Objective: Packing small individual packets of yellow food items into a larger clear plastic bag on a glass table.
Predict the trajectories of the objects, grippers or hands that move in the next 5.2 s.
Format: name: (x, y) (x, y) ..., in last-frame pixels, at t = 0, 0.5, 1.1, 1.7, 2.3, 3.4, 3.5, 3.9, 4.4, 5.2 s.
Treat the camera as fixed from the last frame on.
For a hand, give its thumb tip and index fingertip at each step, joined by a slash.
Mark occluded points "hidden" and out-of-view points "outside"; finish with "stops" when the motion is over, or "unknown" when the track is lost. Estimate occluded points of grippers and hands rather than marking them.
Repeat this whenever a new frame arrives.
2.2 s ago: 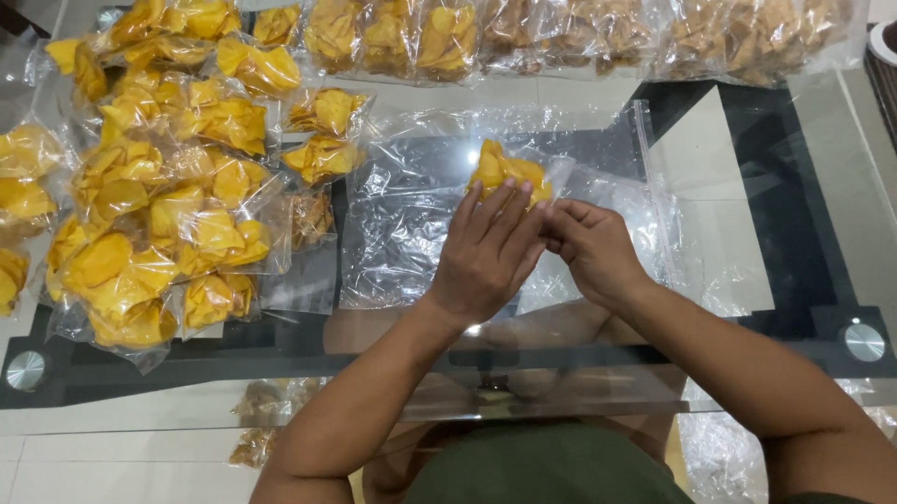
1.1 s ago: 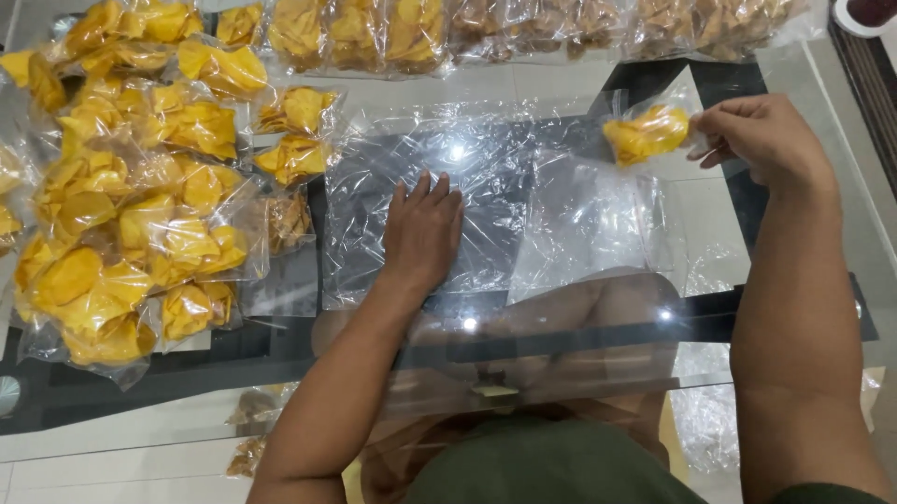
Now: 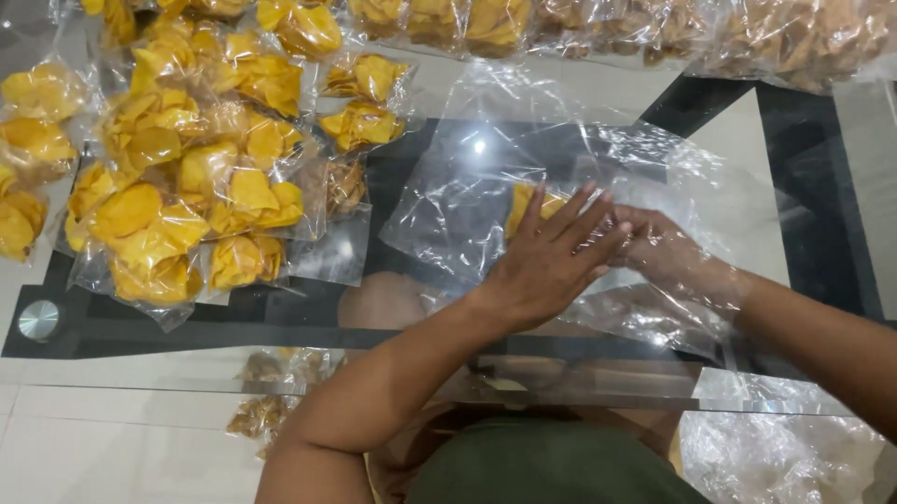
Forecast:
small packet of yellow chips: (534, 210) (465, 204) (424, 219) hidden hidden (488, 204) stops
small packet of yellow chips: (366, 77) (366, 77) (366, 77) (366, 77) (366, 77) (379, 60) (425, 59) (568, 240) (567, 249) (563, 253)
large clear plastic bag: (561, 210) (607, 231) (611, 233) (622, 229) (602, 174) (596, 160) stops
left hand: (612, 265)/(626, 227) (626, 289)/(658, 246) (538, 204)/(520, 195) (509, 233)/(512, 191) (530, 212)/(507, 155) (385, 57)/(384, 44) (407, 58)/(412, 44) (545, 177)/(546, 194) (549, 203)/(546, 163) (562, 199)/(553, 188)
right hand: (602, 245)/(587, 225) (580, 250)/(564, 206) (494, 257)/(493, 244) (506, 236)/(530, 247) (792, 121)/(730, 146) (584, 186)/(584, 151) (582, 188)/(584, 152) (574, 224)/(591, 148) (580, 185)/(570, 185) (579, 210)/(574, 207)

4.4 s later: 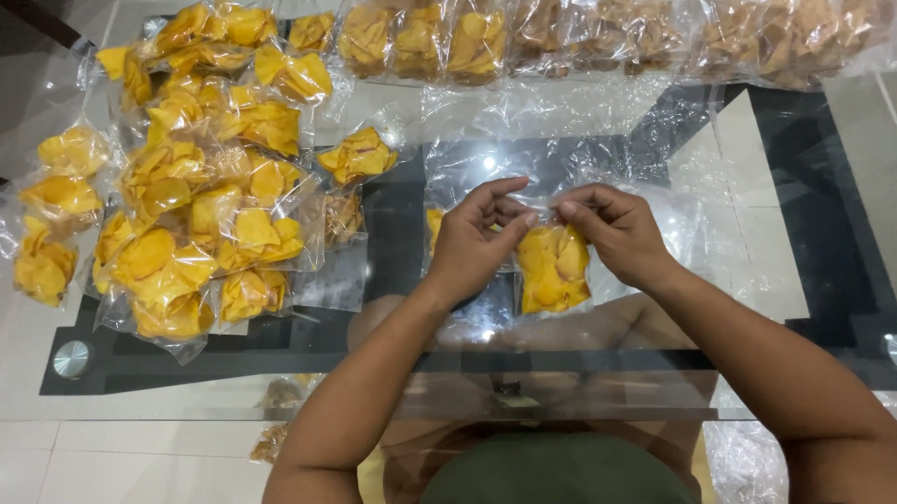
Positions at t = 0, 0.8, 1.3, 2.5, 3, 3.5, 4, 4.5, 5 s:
small packet of yellow chips: (552, 265) (548, 268) (546, 241) (531, 190) (524, 185) stops
left hand: (530, 221)/(525, 183) (540, 218)/(533, 207) (550, 233)/(541, 219) (537, 216)/(530, 211) (524, 211)/(514, 199) (507, 201)/(501, 194) (518, 215)/(524, 191) (515, 206)/(520, 196) (520, 213)/(519, 203)
right hand: (562, 201)/(553, 202) (563, 225)/(559, 222) (589, 220)/(578, 209) (565, 205)/(550, 195) (574, 199)/(563, 193) (582, 193)/(594, 196) (572, 205)/(571, 182) (574, 200)/(570, 189) (574, 201)/(571, 193)

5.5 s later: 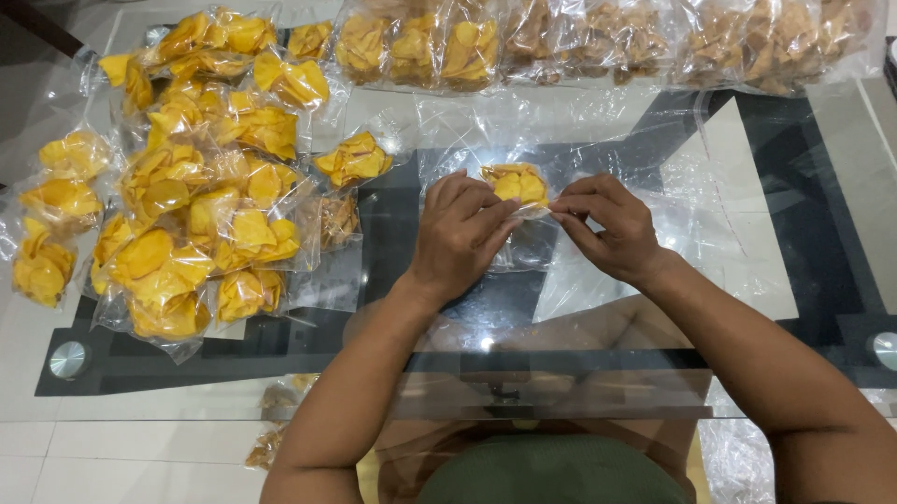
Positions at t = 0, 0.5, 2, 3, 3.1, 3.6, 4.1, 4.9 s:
small packet of yellow chips: (516, 186) (515, 189) (516, 189) (516, 193) (517, 193) (518, 193) (517, 194) (530, 175)
left hand: (519, 220)/(515, 207) (520, 221)/(519, 210) (506, 208)/(504, 202) (488, 201)/(487, 199) (488, 202)/(493, 200) (499, 215)/(508, 196) (512, 205)/(511, 196) (424, 171)/(387, 147)
right hand: (558, 210)/(555, 203) (540, 213)/(540, 212) (554, 202)/(552, 195) (563, 199)/(564, 191) (563, 199)/(560, 195) (563, 197)/(552, 189) (550, 209)/(550, 195) (566, 191)/(567, 178)

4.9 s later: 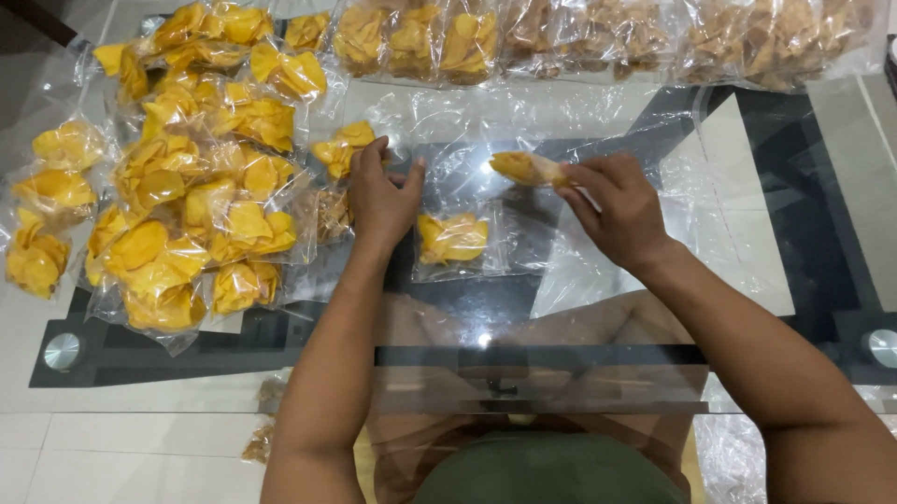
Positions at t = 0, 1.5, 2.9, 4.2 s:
small packet of yellow chips: (528, 169) (751, 117) (679, 155) (539, 235)
large clear plastic bag: (563, 182) (566, 184) (591, 171) (596, 224)
left hand: (422, 165)/(384, 140) (431, 165)/(420, 148) (485, 192)/(486, 168) (471, 181)/(460, 142)
right hand: (564, 185)/(566, 173) (777, 118)/(790, 125) (714, 149)/(709, 148) (589, 247)/(584, 199)

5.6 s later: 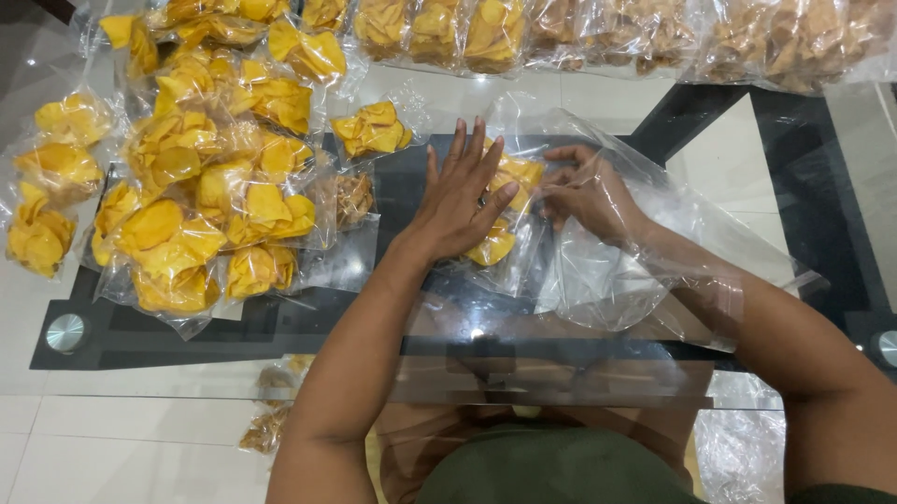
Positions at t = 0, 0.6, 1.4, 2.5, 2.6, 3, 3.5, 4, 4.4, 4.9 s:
small packet of yellow chips: (510, 179) (500, 175) (496, 163) stops
small packet of yellow chips: (371, 130) (371, 130) (371, 130) (373, 134) (379, 123) (465, 137) (570, 216) (571, 241) (570, 249) (574, 257)
large clear plastic bag: (610, 224) (608, 221) (616, 194) (603, 190) stops
left hand: (517, 186)/(503, 141) (522, 194)/(512, 159) (510, 176)/(484, 127) (403, 152)/(381, 125) (402, 136)/(379, 116) (423, 122)/(436, 100) (541, 196)/(554, 174) (570, 221)/(566, 207) (564, 213)/(564, 200) (564, 211)/(564, 188)
right hand: (541, 190)/(547, 155) (553, 187)/(553, 136) (768, 128)/(740, 114) (743, 137)/(762, 116) (748, 135)/(762, 115) (744, 126)/(745, 107) (580, 206)/(579, 174) (574, 220)/(574, 202) stops

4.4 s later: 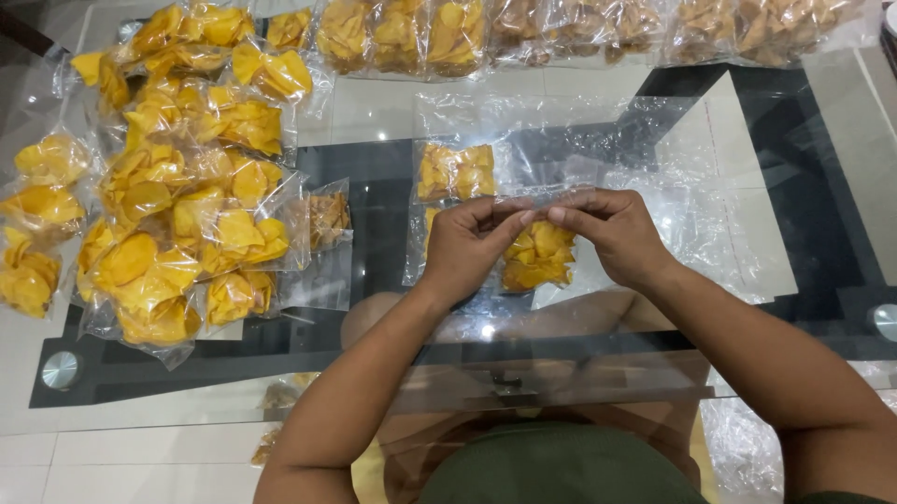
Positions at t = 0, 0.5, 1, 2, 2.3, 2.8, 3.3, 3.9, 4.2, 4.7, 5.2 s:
small packet of yellow chips: (538, 252) (541, 261) (542, 269) (543, 267) (540, 268) (535, 266) (534, 270) (534, 272) (540, 272) (539, 258) (541, 250)
left hand: (530, 216)/(530, 202) (530, 213)/(529, 191) (524, 213)/(533, 186) (508, 218)/(528, 199) (524, 216)/(528, 199) (516, 214)/(518, 194) (529, 221)/(526, 195) (524, 222)/(525, 199) (526, 227)/(528, 213) (508, 218)/(528, 203) (528, 218)/(526, 194)
right hand: (550, 219)/(548, 208) (542, 219)/(541, 204) (556, 212)/(550, 191) (565, 207)/(554, 198) (560, 210)/(550, 206) (571, 210)/(551, 187) (548, 218)/(541, 201) (546, 220)/(539, 205) (549, 223)/(542, 208) (553, 210)/(546, 201) (558, 206)/(548, 205)

